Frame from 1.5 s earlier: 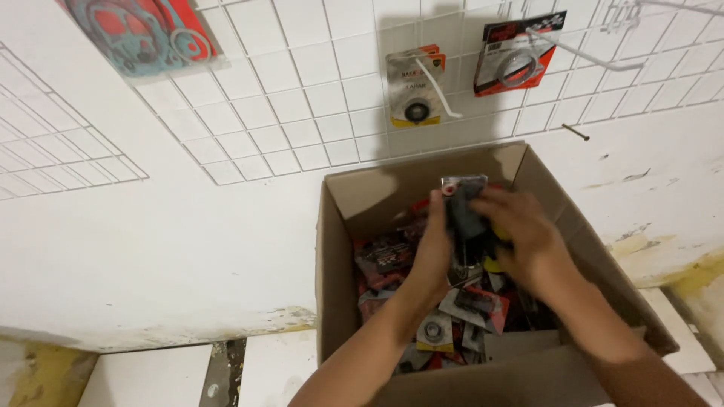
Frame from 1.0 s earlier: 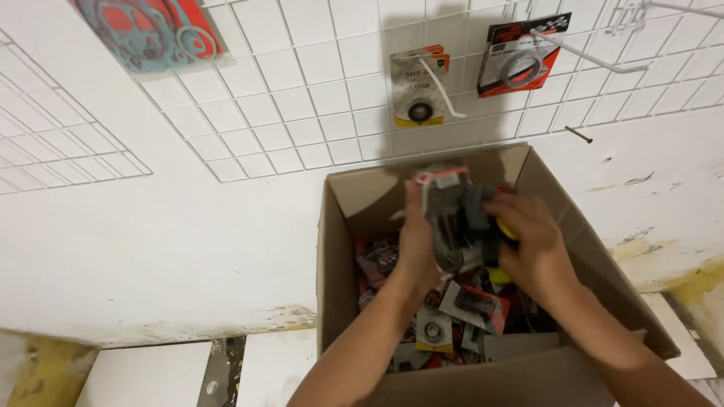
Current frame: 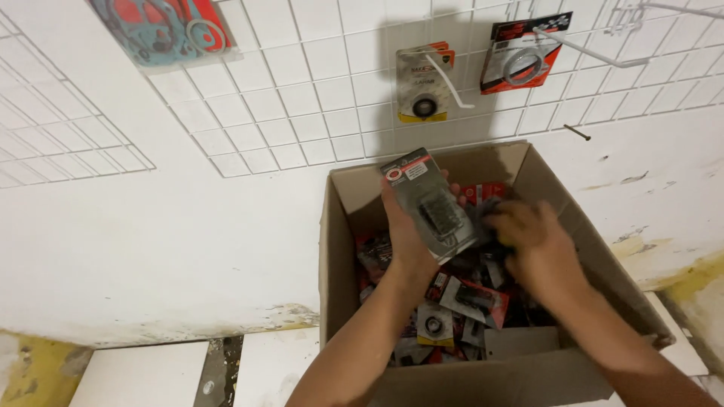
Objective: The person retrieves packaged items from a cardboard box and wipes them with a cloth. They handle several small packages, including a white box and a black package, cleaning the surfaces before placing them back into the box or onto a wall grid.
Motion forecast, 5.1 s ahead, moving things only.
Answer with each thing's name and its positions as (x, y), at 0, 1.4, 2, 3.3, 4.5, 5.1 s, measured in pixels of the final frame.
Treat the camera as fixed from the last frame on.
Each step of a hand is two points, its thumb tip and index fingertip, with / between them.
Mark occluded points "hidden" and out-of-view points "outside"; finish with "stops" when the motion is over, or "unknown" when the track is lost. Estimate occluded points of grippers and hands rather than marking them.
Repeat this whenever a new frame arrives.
black blister package with white back: (429, 206) (458, 226) (470, 246) (427, 214) (467, 223) (467, 250)
yellow and gray cloth: (493, 224) (471, 229) (481, 218) (463, 269) (480, 251) (473, 220)
left hand: (381, 182)/(443, 171) (425, 191)/(475, 203) (445, 195)/(478, 204) (380, 191)/(432, 180) (434, 196)/(485, 210) (440, 196)/(477, 210)
right hand: (519, 260)/(494, 219) (488, 262)/(467, 226) (495, 233)/(483, 194) (461, 292)/(450, 254) (476, 271)/(470, 234) (486, 246)/(461, 215)

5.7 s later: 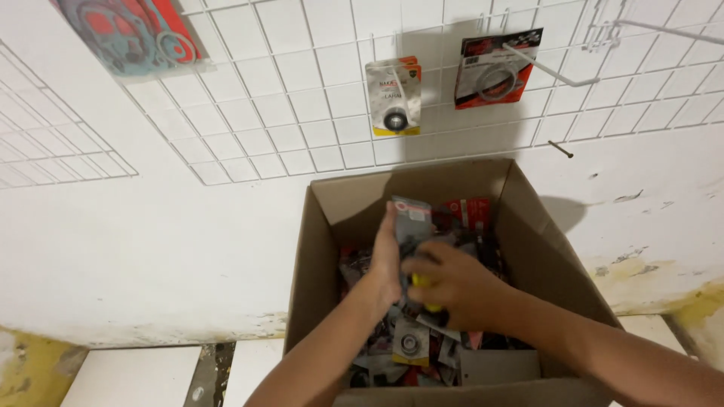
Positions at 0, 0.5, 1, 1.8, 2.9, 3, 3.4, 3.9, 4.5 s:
black blister package with white back: (414, 235) (411, 234) (418, 241) (424, 252) (427, 252) (428, 255) (426, 250) (431, 251) (384, 219)
yellow and gray cloth: (422, 283) (418, 287) (422, 254) (431, 238) (439, 229) (440, 230) (441, 225) (456, 223) (443, 246)
left hand: (389, 206)/(429, 222) (386, 201)/(432, 222) (389, 203)/(436, 216) (398, 209)/(437, 213) (395, 212)/(415, 206) (398, 215)/(429, 211) (394, 213)/(424, 206) (401, 215)/(432, 214) (346, 189)/(399, 181)
right hand: (436, 307)/(420, 296) (439, 310)/(416, 300) (416, 298)/(412, 248) (420, 255)/(409, 237) (435, 237)/(427, 216) (431, 243)/(420, 224) (435, 237)/(422, 217) (451, 224)/(439, 206) (437, 249)/(422, 231)

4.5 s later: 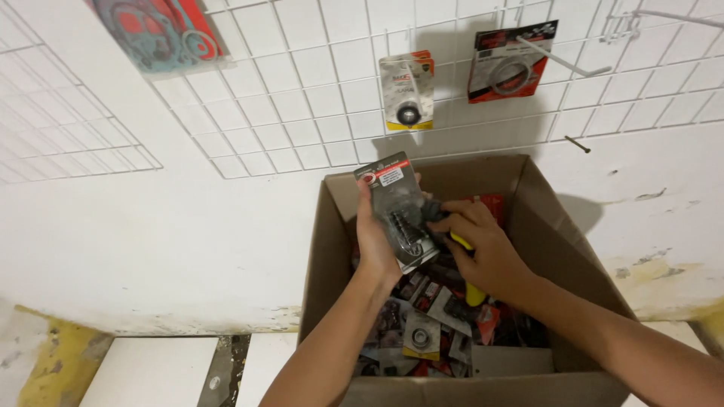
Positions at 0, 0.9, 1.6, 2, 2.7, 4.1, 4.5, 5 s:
black blister package with white back: (398, 213) (393, 213) (418, 220) (434, 240) (410, 226) (443, 235) (441, 239) (393, 221)
yellow and gray cloth: (457, 241) (454, 248) (437, 254) (450, 249) (433, 284) (480, 223) (474, 233) (452, 267)
left hand: (362, 182)/(414, 175) (350, 193)/(402, 178) (398, 198)/(449, 209) (408, 200)/(452, 211) (379, 192)/(431, 205) (412, 194)/(456, 203) (414, 196)/(453, 204) (348, 197)/(409, 185)
right hand: (452, 243)/(437, 225) (455, 262)/(445, 225) (453, 284)/(424, 231) (449, 271)/(430, 223) (448, 308)/(409, 264) (478, 221)/(466, 179) (464, 232)/(456, 193) (439, 275)/(432, 234)

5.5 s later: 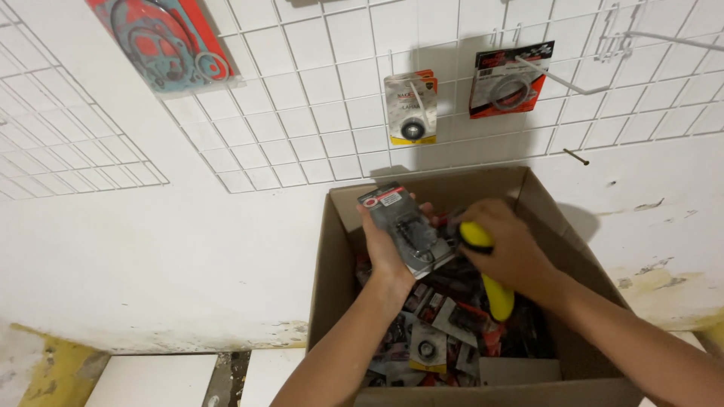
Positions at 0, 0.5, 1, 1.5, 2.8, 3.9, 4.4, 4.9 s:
black blister package with white back: (406, 230) (444, 253) (450, 255) (450, 249) (447, 245) (421, 221) (432, 229) (435, 222)
yellow and gray cloth: (480, 249) (464, 261) (466, 257) (465, 249) (460, 257) (492, 235) (459, 271) (423, 264)
left hand: (356, 208)/(411, 197) (426, 215)/(466, 219) (440, 214)/(479, 223) (441, 214)/(484, 225) (432, 213)/(442, 211) (391, 199)/(423, 192) (410, 204)/(454, 206) (405, 200)/(463, 206)
right hand: (466, 251)/(460, 219) (462, 244)/(449, 209) (462, 236)/(453, 202) (468, 243)/(458, 202) (469, 255)/(454, 212) (495, 230)/(487, 224) (461, 246)/(456, 221) (441, 275)/(415, 250)

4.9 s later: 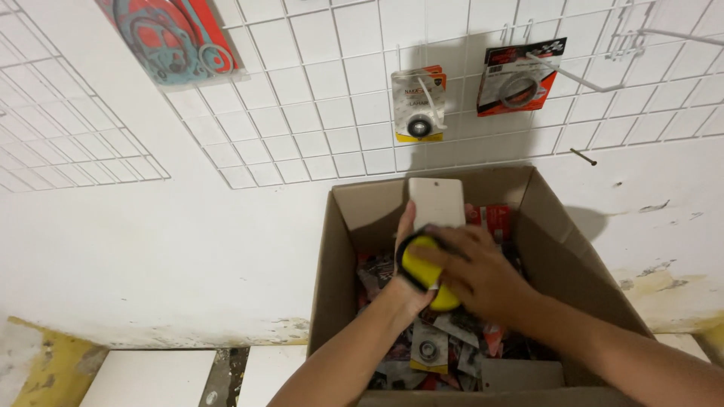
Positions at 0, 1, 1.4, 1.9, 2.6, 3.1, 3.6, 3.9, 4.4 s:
black blister package with white back: (437, 224) (420, 224) (438, 228) (440, 229) (464, 245) (463, 247) (461, 240) (456, 228) (450, 243)
yellow and gray cloth: (425, 267) (441, 282) (453, 249) (449, 236) (483, 212) (468, 227) (482, 207) (438, 245) (470, 232)
left hand: (406, 201)/(465, 208) (389, 200)/(438, 190) (405, 204)/(456, 198) (417, 202)/(462, 210) (446, 210)/(486, 221) (441, 213)/(479, 220) (445, 206)/(487, 226) (426, 202)/(469, 215) (437, 206)/(476, 216)
right hand: (443, 278)/(417, 252) (435, 315)/(435, 282) (449, 270)/(456, 231) (446, 261)/(434, 228) (490, 210)/(490, 179) (470, 239)/(464, 210) (489, 207)/(487, 176) (458, 285)/(440, 270) (469, 232)/(465, 205)

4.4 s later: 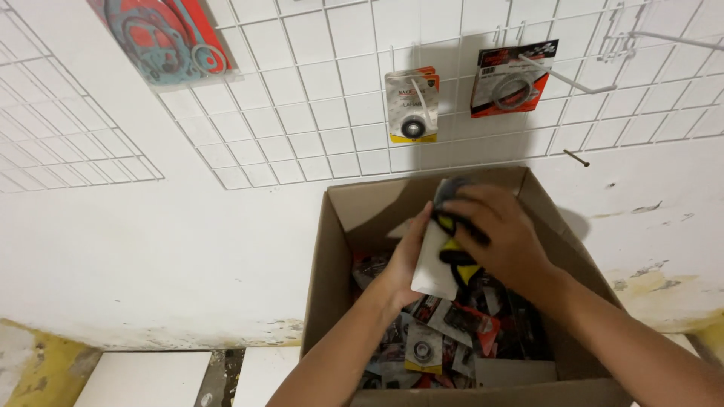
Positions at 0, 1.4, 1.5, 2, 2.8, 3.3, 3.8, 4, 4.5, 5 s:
black blister package with white back: (439, 242) (402, 213) (385, 215) (411, 220) (440, 236) (433, 232) (436, 224) (427, 225) (440, 249) (452, 257)
yellow and gray cloth: (457, 231) (443, 261) (435, 261) (447, 242) (463, 214) (486, 227) (487, 249) (489, 232) (456, 225) (458, 225)
left hand: (425, 205)/(464, 215) (374, 189)/(424, 185) (354, 195)/(407, 185) (372, 198)/(421, 189) (422, 205)/(463, 218) (419, 201)/(454, 208) (418, 205)/(425, 195) (406, 197)/(435, 191) (405, 206)/(449, 206) (413, 206)/(453, 213)
right hand: (457, 231)/(452, 204) (444, 282)/(430, 257) (438, 276)/(425, 251) (455, 252)/(441, 227) (468, 216)/(461, 191) (498, 194)/(491, 171) (475, 226)/(473, 194) (488, 208)/(499, 173) (478, 235)/(448, 189) (476, 251)/(453, 216)

